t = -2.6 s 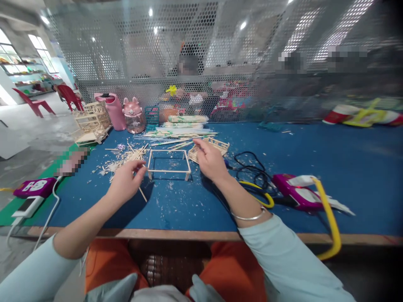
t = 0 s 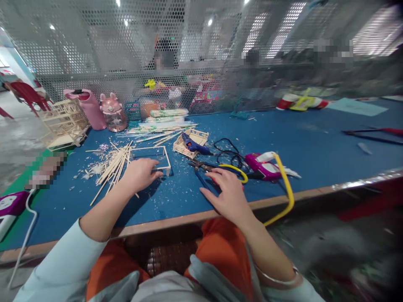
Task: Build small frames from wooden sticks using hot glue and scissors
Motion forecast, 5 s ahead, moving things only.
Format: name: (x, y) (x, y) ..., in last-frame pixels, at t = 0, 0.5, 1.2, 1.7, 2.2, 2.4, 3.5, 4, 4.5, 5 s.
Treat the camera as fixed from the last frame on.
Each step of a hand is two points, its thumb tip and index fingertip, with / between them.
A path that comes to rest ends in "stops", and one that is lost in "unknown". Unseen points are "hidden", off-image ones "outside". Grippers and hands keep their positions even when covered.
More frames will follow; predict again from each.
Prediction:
small rectangular wooden stick frame: (151, 159) (151, 159) (152, 147) (157, 140) (155, 137) (156, 140) (154, 143) (154, 142) (151, 145) (154, 155)
left hand: (161, 172)/(159, 166) (162, 169)/(160, 164) (152, 145)/(156, 150) (157, 150)/(159, 152) (156, 151)/(159, 153) (153, 149)/(156, 152) (159, 152)/(161, 151) (158, 151)/(160, 150) (150, 149)/(151, 150) (151, 150)/(151, 145)
right hand: (203, 186)/(205, 177) (190, 157)/(196, 146) (176, 137)/(175, 140) (171, 150)/(169, 156) (171, 148)/(171, 156) (175, 144)/(166, 154) (163, 147)/(162, 146) (161, 150)/(163, 140) (180, 140)/(173, 135) (162, 152)/(160, 151)

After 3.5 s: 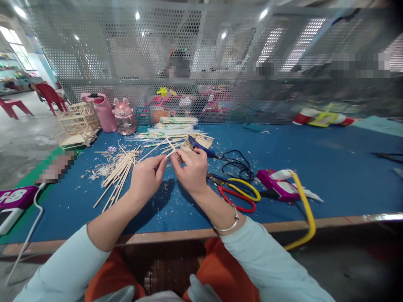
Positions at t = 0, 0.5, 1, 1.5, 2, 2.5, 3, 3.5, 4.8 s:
small rectangular wooden stick frame: (162, 149) (162, 149) (159, 151) (162, 162) (156, 156) (160, 157) (162, 153) (162, 141) (155, 156)
left hand: (167, 160)/(169, 159) (165, 159)/(167, 158) (157, 156)/(159, 156) (158, 157)/(159, 152) (169, 163)/(170, 165) (169, 164)/(171, 167) (177, 174)/(164, 160) (157, 154)/(160, 154) (155, 151)/(157, 149)
right hand: (171, 155)/(170, 153) (169, 158)/(172, 147) (190, 150)/(182, 144) (169, 159)/(167, 158) (171, 158)/(172, 158) (170, 160)/(169, 168) (170, 161)/(168, 168) (171, 165)/(167, 166) (176, 157)/(178, 159)

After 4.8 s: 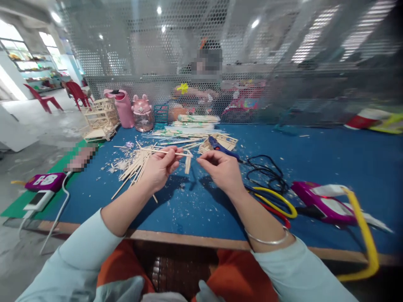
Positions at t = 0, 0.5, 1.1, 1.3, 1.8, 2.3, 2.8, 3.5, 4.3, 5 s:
small rectangular wooden stick frame: (173, 156) (176, 160) (178, 162) (178, 162) (178, 162) (177, 162) (162, 137) (167, 147) (166, 147) (166, 141)
scissors with red and yellow handles: (268, 203) (268, 203) (268, 203) (268, 203) (268, 203) (253, 196) (245, 190) (248, 194) (245, 193) (268, 197)
left hand: (174, 150)/(176, 148) (187, 166)/(188, 167) (135, 134)/(142, 139) (153, 144)/(154, 134) (166, 156)/(165, 148) (164, 179)/(165, 172) (170, 151)/(166, 158) (176, 160)/(172, 165) (174, 157)/(170, 164) (171, 157)/(171, 160)
right hand: (197, 159)/(199, 161) (201, 156)/(206, 158) (210, 153)/(211, 154) (215, 158)/(212, 156) (220, 148)/(212, 149) (262, 194)/(256, 195) (254, 199)/(248, 183) (253, 199)/(255, 191) (245, 195)/(245, 190) (262, 208)/(262, 188)

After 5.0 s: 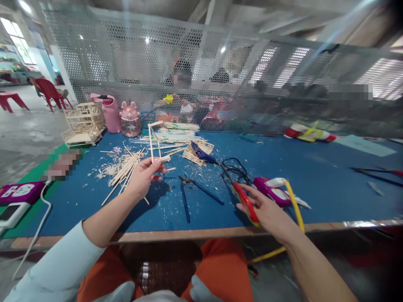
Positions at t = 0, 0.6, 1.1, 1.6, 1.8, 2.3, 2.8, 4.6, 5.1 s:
small rectangular wooden stick frame: (157, 146) (158, 150) (156, 166) (157, 165) (155, 160) (158, 163) (157, 160) (156, 154) (154, 153)
scissors with red and yellow handles: (238, 191) (178, 186) (207, 182) (186, 195) (177, 198) (175, 197) hidden hidden hidden
left hand: (163, 160)/(162, 164) (165, 159)/(165, 166) (167, 159)/(164, 168) (165, 160)/(158, 175) (165, 160)/(162, 170) (167, 162)/(163, 174) (168, 164)/(163, 173) stops
right hand: (234, 200)/(234, 185) (174, 185)/(173, 179) (205, 172)/(201, 178) (183, 192)/(176, 187) (172, 198)/(163, 190) (172, 197)/(162, 190) unknown

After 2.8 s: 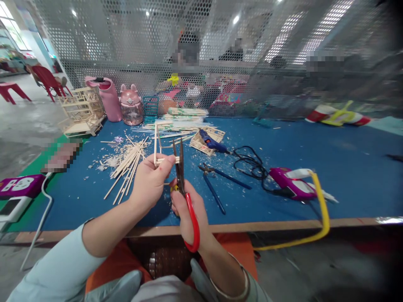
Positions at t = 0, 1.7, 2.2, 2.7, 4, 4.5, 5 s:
small rectangular wooden stick frame: (161, 151) (160, 144) (157, 142) (161, 145) (166, 143) (162, 143) (163, 140)
scissors with red and yellow handles: hidden hidden hidden (187, 193) (186, 190) (185, 187) (185, 181)
left hand: (175, 155)/(169, 166) (179, 160)/(172, 169) (177, 158)/(169, 168) (180, 161)/(172, 170) (179, 166)/(171, 174) (174, 164)/(168, 173) (174, 164)/(168, 173)

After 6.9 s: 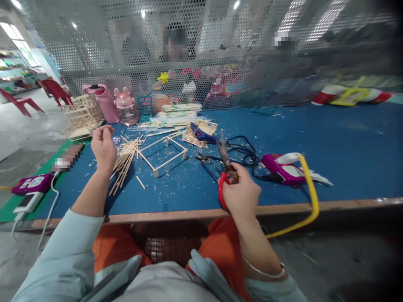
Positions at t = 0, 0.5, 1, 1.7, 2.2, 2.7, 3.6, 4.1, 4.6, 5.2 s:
small rectangular wooden stick frame: (162, 154) (162, 154) (162, 154) (162, 154) (162, 154) (162, 154) (162, 154) (161, 152) (151, 161) (145, 153)
scissors with red and yellow handles: (229, 172) (230, 172) (226, 172) (226, 173) (227, 172) (227, 172) (226, 172) (225, 173) (206, 181) (208, 163)
left hand: (109, 128)/(115, 127) (124, 139)/(126, 140) (165, 144)/(169, 133) (158, 123)/(158, 114) (153, 139)/(152, 133) (132, 148)/(136, 150) (185, 156)/(189, 146) (184, 143)/(183, 142) (150, 140)/(150, 139) (154, 143)/(150, 143)
right hand: (223, 174)/(225, 163) (222, 174)/(229, 162) (220, 173)/(226, 162) (220, 173)/(224, 162) (220, 173)/(225, 162) (220, 173)/(225, 163) (220, 174)/(223, 163) (220, 173)/(223, 163) (194, 180)/(195, 175) (212, 147)/(199, 158)

